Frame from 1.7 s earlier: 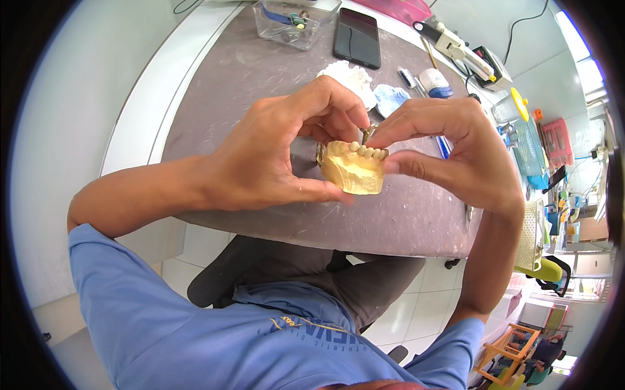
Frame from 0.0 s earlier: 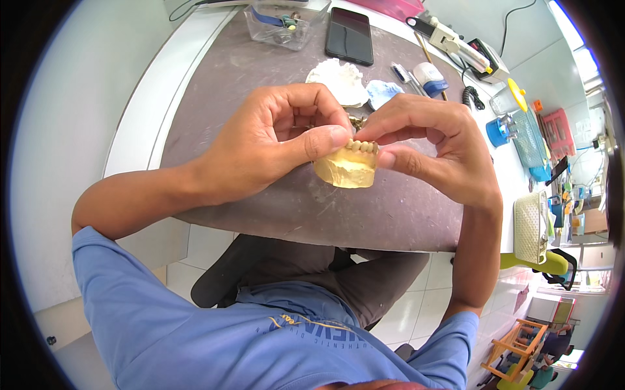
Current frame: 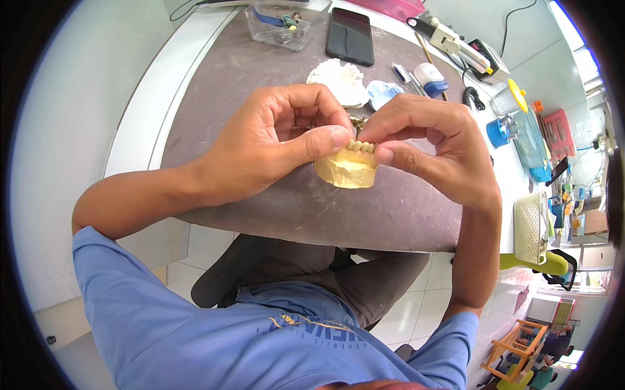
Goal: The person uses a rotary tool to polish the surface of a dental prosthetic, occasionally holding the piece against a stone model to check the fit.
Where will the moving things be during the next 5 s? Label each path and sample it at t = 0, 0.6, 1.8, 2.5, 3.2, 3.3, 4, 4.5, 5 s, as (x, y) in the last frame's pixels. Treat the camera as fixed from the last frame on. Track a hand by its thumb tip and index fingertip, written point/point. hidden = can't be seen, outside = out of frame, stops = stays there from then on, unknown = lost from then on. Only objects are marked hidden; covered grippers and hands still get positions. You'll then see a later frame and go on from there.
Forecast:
cream dental bridge: (359, 146) (358, 145) (364, 147) (462, 151) (447, 206) (444, 207) (403, 212) (386, 200) (386, 199)
black and silver rotary handpiece: hidden (472, 130) (472, 130) (472, 130) (472, 130) (472, 130) (466, 152) (505, 202) (467, 228)
yellow stone dental model on brass articulator: (347, 167) (346, 167) (349, 167) (376, 166) stops
left hand: (344, 138)/(343, 138) (345, 139)/(344, 138) (350, 145)/(345, 145) (373, 278)/(403, 192) (444, 206)/(444, 180) (439, 204)/(439, 186) (406, 208)/(406, 203) (389, 190)/(392, 186) (389, 187)/(388, 183)
right hand: (379, 150)/(373, 140) (378, 150)/(373, 139) (379, 152)/(371, 140) (484, 166)/(457, 155) (455, 212)/(429, 212) (452, 213)/(425, 216) (463, 176)/(476, 195) (501, 192)/(478, 193) (428, 208)/(431, 208)

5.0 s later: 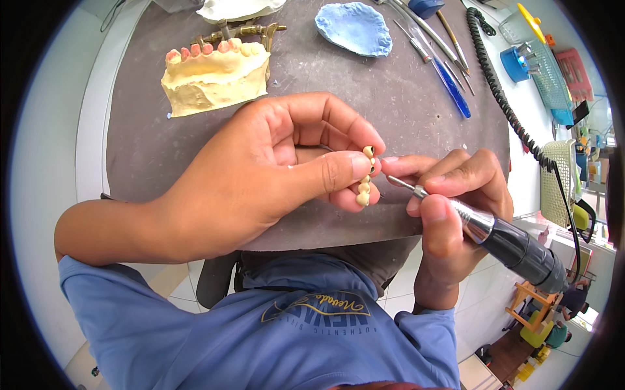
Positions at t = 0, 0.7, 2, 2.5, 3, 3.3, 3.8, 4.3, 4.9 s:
black and silver rotary handpiece: (496, 237) (469, 242) (468, 236) (474, 231) (477, 229) (476, 230) (468, 237) (467, 237) (465, 243)
left hand: (367, 161)/(370, 149) (364, 165)/(369, 152) (366, 165)/(371, 153) (362, 169)/(370, 156) (362, 169)/(373, 157) (361, 169)/(372, 157) (365, 169)/(370, 156) (366, 170)/(368, 156) (366, 179)/(368, 151)
right hand: (432, 196)/(440, 185) (408, 196)/(428, 188) (406, 202)/(424, 189) (406, 200)/(422, 186) (409, 197)/(423, 183) (411, 199)/(424, 184) (403, 208)/(421, 190) stops

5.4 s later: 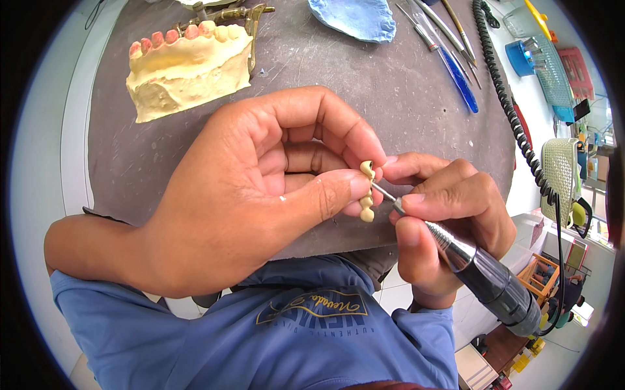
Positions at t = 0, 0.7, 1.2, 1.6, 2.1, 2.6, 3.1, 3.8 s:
cream dental bridge: (369, 191) (372, 190) (372, 191) (369, 187) (373, 168) (381, 173) (396, 159) (390, 154)
black and silver rotary handpiece: (476, 267) (492, 248) (494, 247) (497, 248) (498, 245) (469, 254) (492, 255) (474, 276)
left hand: (366, 186)/(367, 153) (363, 176)/(378, 150) (367, 179)/(380, 156) (362, 178)/(373, 149) (364, 159)/(363, 129) (356, 191)/(359, 146) (368, 166)/(376, 130) (371, 177)/(375, 127)
right hand: (400, 230)/(421, 206) (427, 212)/(435, 191) (420, 208)/(434, 189) (435, 214)/(438, 190) (453, 199)/(451, 162) (386, 198)/(434, 173) (449, 217)/(470, 162) (419, 242)/(447, 204)

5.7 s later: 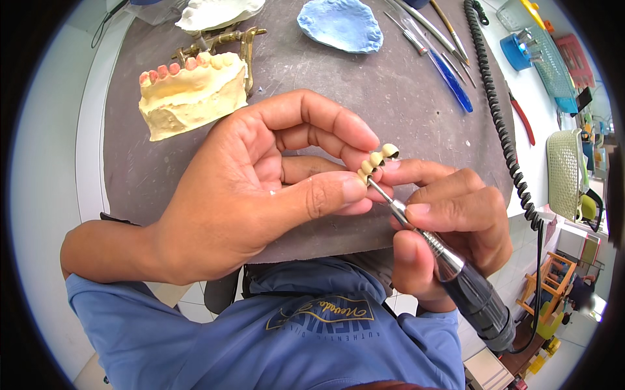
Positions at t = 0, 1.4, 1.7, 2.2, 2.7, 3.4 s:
black and silver rotary handpiece: (456, 273) (475, 264) (472, 267) (472, 261) stops
left hand: (360, 179)/(358, 134) (354, 187)/(361, 146) (353, 189)/(371, 145) (359, 192)/(380, 148) stops
right hand: (394, 245)/(424, 212) (411, 241)/(434, 203) (434, 233)/(452, 197) (430, 228)/(446, 197) (428, 226)/(442, 199) (425, 228)/(442, 197)

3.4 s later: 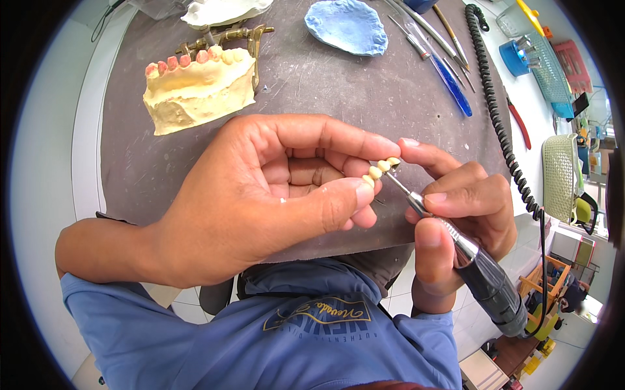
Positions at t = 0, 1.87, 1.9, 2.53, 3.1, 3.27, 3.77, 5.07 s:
cream dental bridge: (380, 170) (379, 169) (379, 169) (378, 170) (374, 175) (375, 175) (376, 171) (375, 184)
black and silver rotary handpiece: (472, 260) (474, 260) (474, 260) (472, 260) (469, 266) (467, 266) (469, 260) (460, 272)
left hand: (363, 193)/(381, 152) (362, 191)/(380, 151) (361, 192)/(381, 151) (363, 190)/(380, 152) (357, 199)/(376, 149) (357, 199)/(376, 149) (358, 195)/(377, 147) (356, 210)/(372, 157)
right hand: (429, 228)/(444, 199) (433, 229)/(445, 200) (433, 230)/(445, 199) (428, 229)/(442, 202) (425, 231)/(448, 201) (421, 233)/(444, 202) (419, 229)/(446, 197) (404, 245)/(435, 205)

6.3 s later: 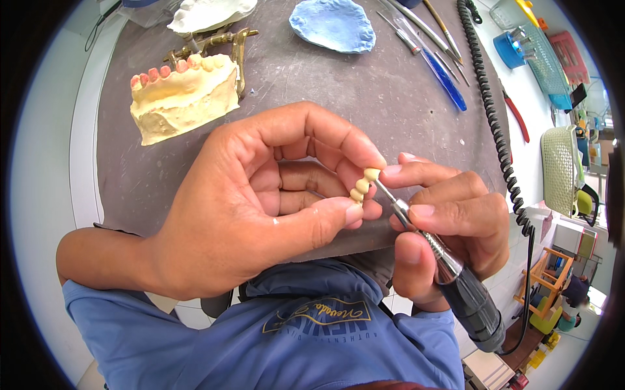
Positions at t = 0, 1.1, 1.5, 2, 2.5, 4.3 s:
cream dental bridge: (363, 185) (361, 180) (365, 181) (344, 167) (353, 171) (354, 170)
black and silver rotary handpiece: (453, 275) (487, 239) (458, 241) (467, 249) (456, 269) (449, 269)
left hand: (350, 215)/(359, 154) (346, 186)/(372, 161) (347, 177)/(366, 158) (350, 179)/(349, 147) (356, 180)/(353, 150) (355, 180)/(355, 151)
right hand: (394, 243)/(427, 203) (469, 205)/(458, 177) (390, 189)/(429, 165) (397, 230)/(420, 156) (408, 247)/(434, 208) (389, 248)/(421, 212)

